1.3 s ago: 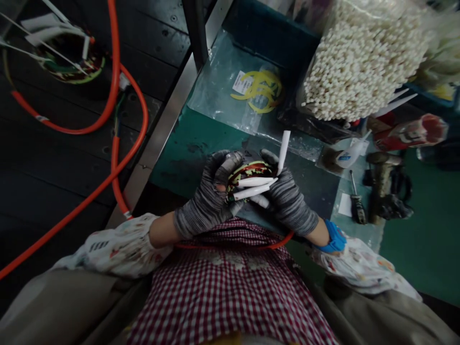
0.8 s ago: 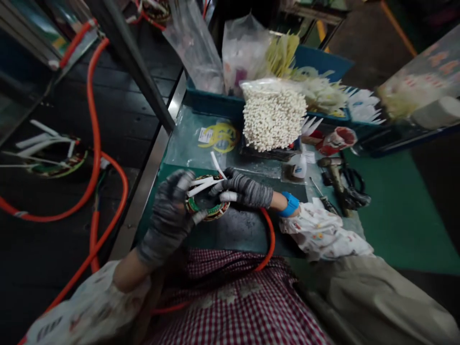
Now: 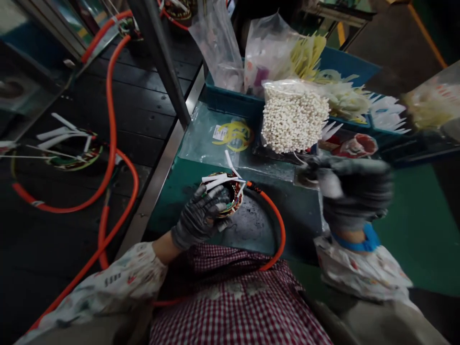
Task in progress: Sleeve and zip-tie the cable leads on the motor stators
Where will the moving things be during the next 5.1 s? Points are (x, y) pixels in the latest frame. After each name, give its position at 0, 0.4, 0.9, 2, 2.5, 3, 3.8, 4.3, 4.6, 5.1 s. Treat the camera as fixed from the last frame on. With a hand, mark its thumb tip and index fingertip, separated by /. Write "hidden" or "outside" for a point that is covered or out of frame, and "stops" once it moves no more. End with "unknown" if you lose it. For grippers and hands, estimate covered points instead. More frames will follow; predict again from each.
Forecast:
thin white sleeve tube: (300, 159) (268, 194) (238, 227) (227, 216) hidden hidden hidden hidden hidden hidden
thin white sleeve tube: hidden hidden hidden hidden hidden hidden hidden (237, 219) (237, 229) (228, 220)
left hand: (227, 216)/(229, 205) (228, 217)/(228, 207) (228, 216)/(226, 209) (229, 215)/(232, 205) (228, 213)/(229, 209) (207, 214)/(212, 205) (221, 210)/(222, 209) (223, 213)/(222, 209) (225, 216)/(222, 210) (226, 216)/(224, 206)

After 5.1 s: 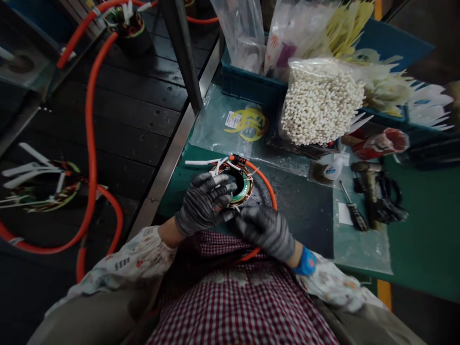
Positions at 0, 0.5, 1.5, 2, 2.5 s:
right hand: (239, 223)/(236, 217) (255, 224)/(247, 219) (239, 237)/(239, 238) (237, 204)/(236, 188) (237, 194)/(234, 191)

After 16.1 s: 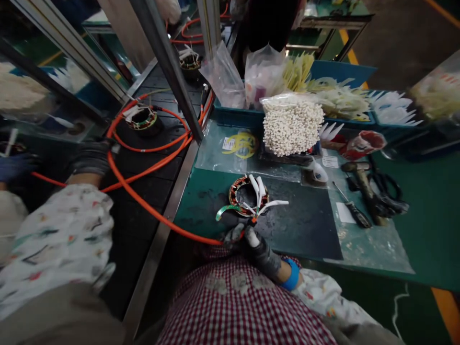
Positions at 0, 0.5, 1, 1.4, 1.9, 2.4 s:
motor stator with white sleeves and orange cable: (248, 196) (247, 197) (251, 194) (236, 200) stops
right hand: (249, 226)/(235, 242) (269, 226)/(255, 234) (279, 212)/(277, 201) (279, 212)/(266, 204) (251, 209)/(250, 203) (262, 221)/(257, 216)

